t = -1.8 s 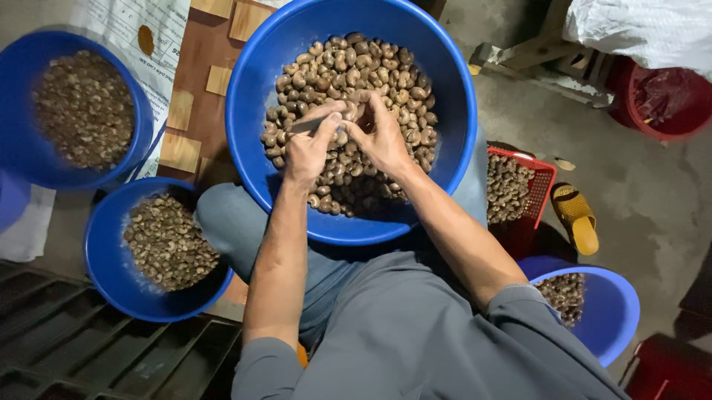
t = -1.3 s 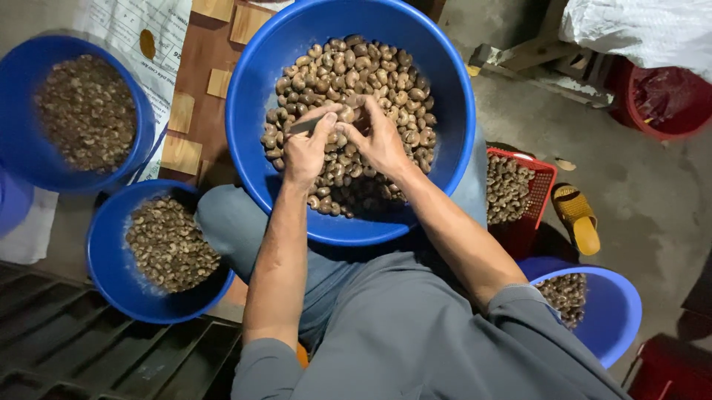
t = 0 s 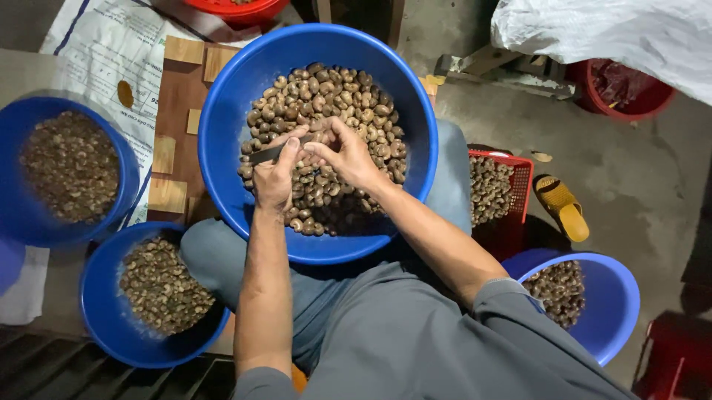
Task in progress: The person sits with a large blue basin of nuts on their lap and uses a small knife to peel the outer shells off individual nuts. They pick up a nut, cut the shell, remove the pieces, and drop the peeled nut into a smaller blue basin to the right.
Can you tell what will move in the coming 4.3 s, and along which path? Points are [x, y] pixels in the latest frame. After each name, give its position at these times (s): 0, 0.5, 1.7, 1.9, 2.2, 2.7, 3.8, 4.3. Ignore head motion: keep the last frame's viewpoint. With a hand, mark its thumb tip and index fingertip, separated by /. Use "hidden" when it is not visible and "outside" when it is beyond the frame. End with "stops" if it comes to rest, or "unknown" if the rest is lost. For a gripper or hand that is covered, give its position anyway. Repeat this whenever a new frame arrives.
small knife with blue handle: [275, 152] [278, 152] [283, 156] [281, 154] [278, 153] [289, 156] [288, 156] [276, 156]
right hand: [308, 146]/[311, 128] [310, 145]/[316, 128] [576, 259]/[586, 267] [545, 178]/[571, 167] [368, 145]/[344, 121] [338, 144]/[335, 136] [327, 161]/[322, 163] [317, 137]/[314, 129]

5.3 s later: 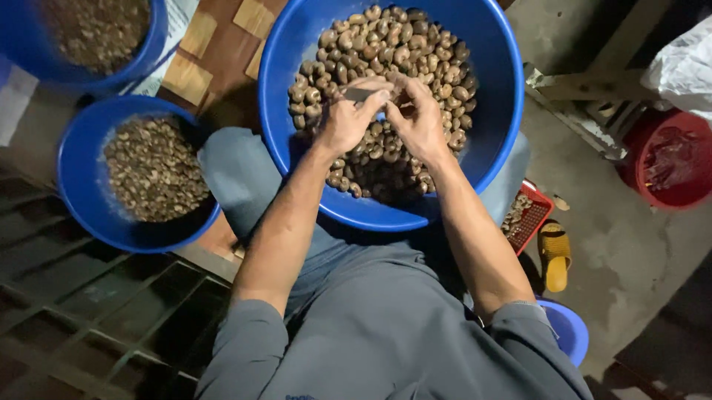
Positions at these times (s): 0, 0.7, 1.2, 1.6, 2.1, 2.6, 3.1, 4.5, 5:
left hand: [383, 91]/[391, 84] [376, 87]/[387, 80] [383, 87]/[393, 75] [381, 85]/[390, 75] [377, 85]/[384, 79] [379, 91]/[378, 94] [377, 94]/[385, 93] [377, 90]/[387, 85] [382, 94]/[390, 88]
right hand: [389, 101]/[390, 80] [384, 100]/[387, 79] [393, 96]/[389, 81] [397, 94]/[394, 82] [559, 194]/[589, 193] [523, 314]/[524, 327] [551, 186]/[558, 175] [378, 102]/[384, 74] [375, 104]/[383, 77]

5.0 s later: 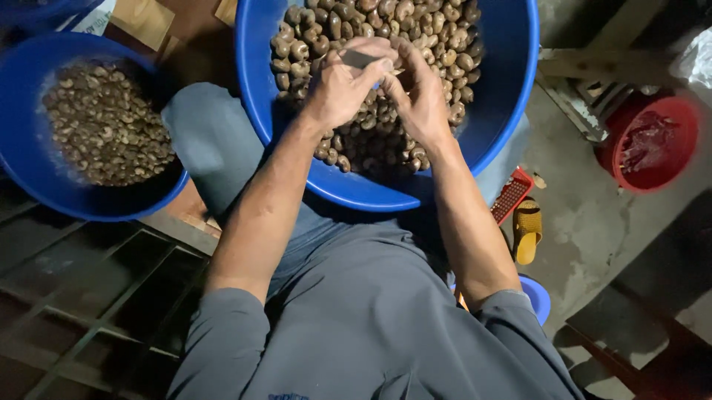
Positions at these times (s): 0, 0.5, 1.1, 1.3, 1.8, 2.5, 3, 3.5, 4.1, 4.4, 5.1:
small knife with blue handle: [359, 59] [353, 56] [355, 58] [357, 60] [354, 56] [343, 48] [360, 59] [365, 63] [364, 65] [362, 58] [352, 52]
brown cashew nut: [394, 67] [389, 67] [393, 65] [395, 65] [400, 61] [440, 49] hidden hidden hidden hidden hidden
brown cashew nut: hidden hidden hidden hidden hidden hidden hidden hidden hidden [428, 63] [392, 58]
left hand: [385, 62]/[395, 56] [381, 62]/[392, 53] [383, 58]/[396, 50] [384, 62]/[396, 51] [388, 56]/[400, 47] [373, 47]/[382, 36] [378, 61]/[389, 53] [385, 65]/[393, 62] [379, 61]/[385, 51] [381, 58]/[390, 49] [381, 49]/[391, 42]
right hand: [379, 75]/[389, 42] [379, 74]/[391, 49] [384, 68]/[388, 56] [383, 68]/[387, 53] [403, 63]/[386, 43] [442, 54]/[435, 37] [563, 267]/[565, 262] [552, 263]/[559, 265] [423, 83]/[428, 58] [416, 67]/[426, 68] [387, 61]/[393, 38]

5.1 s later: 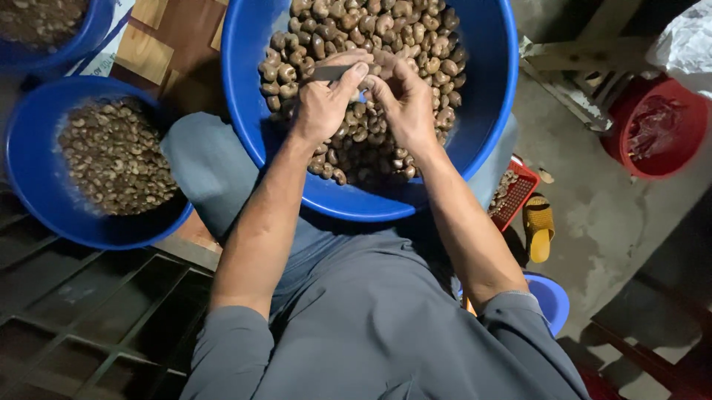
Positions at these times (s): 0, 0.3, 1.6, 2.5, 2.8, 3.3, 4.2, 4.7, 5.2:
small knife with blue handle: [334, 72] [335, 74] [331, 73] [333, 74] [329, 70] [319, 65] [331, 71] stops
brown cashew nut: [373, 74] [377, 74] [377, 70] [377, 74] [376, 76] [481, 103] hidden hidden hidden
left hand: [360, 67]/[370, 59] [363, 71]/[374, 61] [360, 68]/[369, 56] [362, 68]/[374, 58] [362, 66]/[375, 57] [349, 58]/[355, 46] [358, 69]/[364, 59] [351, 68]/[366, 67] [355, 66]/[364, 56]
right hand: [367, 78]/[371, 55] [370, 77]/[374, 56] [378, 74]/[380, 70] [375, 78]/[378, 52] [370, 81]/[377, 63] [478, 107]/[498, 87] [545, 257]/[555, 263] [406, 136]/[394, 102] [366, 94]/[373, 93]

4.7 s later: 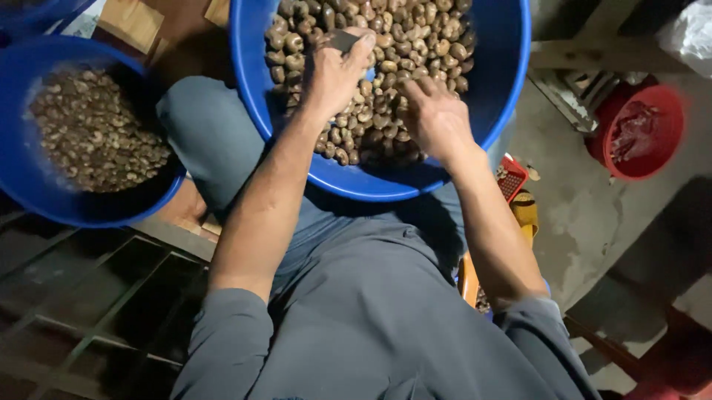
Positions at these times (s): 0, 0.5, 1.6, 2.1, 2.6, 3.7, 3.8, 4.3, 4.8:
small knife with blue handle: [345, 41] [348, 37] [357, 44] [360, 49] stops
brown cashew nut: hidden [386, 64] [398, 55] [404, 55] [406, 51] [403, 53] [405, 53] [402, 55] [408, 47]
left hand: [369, 39]/[383, 40] [375, 36]/[382, 28] [387, 45]/[398, 39] [388, 53]/[402, 49] [394, 57]/[408, 48] [391, 51]/[401, 40] [393, 52]/[403, 39] [392, 57]/[403, 44] [392, 50]/[403, 37]
right hand: [415, 117]/[406, 81] [385, 66]/[390, 66] [389, 58]/[407, 54] [395, 56]/[410, 56] [397, 59]/[411, 44] [395, 58]/[403, 56] [398, 57]/[404, 54] [397, 61]/[401, 49] [402, 54]/[402, 45]

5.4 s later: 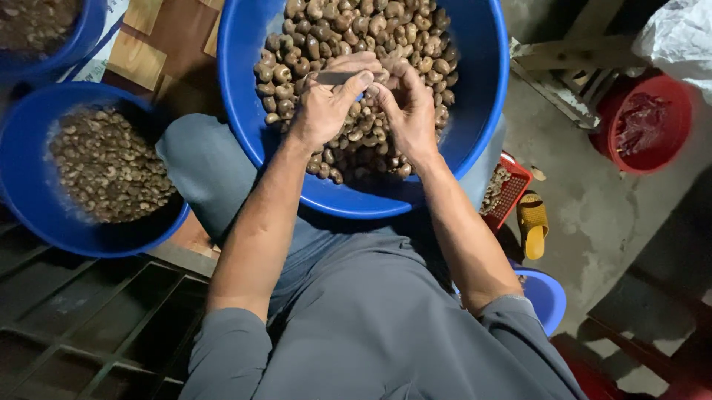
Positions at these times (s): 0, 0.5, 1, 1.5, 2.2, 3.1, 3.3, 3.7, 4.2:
brown cashew nut: [380, 78] [380, 77] [381, 75] [380, 79] [538, 146] hidden hidden hidden hidden
left hand: [367, 75]/[378, 69] [368, 77]/[379, 65] [369, 79]/[380, 65] [367, 77]/[377, 64] [354, 67]/[363, 57] [361, 78]/[368, 72] [359, 78]/[366, 69] [359, 77]/[366, 65] [357, 70]/[364, 57]
right hand: [371, 87]/[378, 68] [375, 84]/[383, 87] [377, 83]/[379, 83] [371, 91]/[380, 70] [527, 149]/[537, 147] [566, 221]/[586, 217] [518, 147]/[528, 127] [423, 122]/[423, 99] [381, 77]/[383, 72]

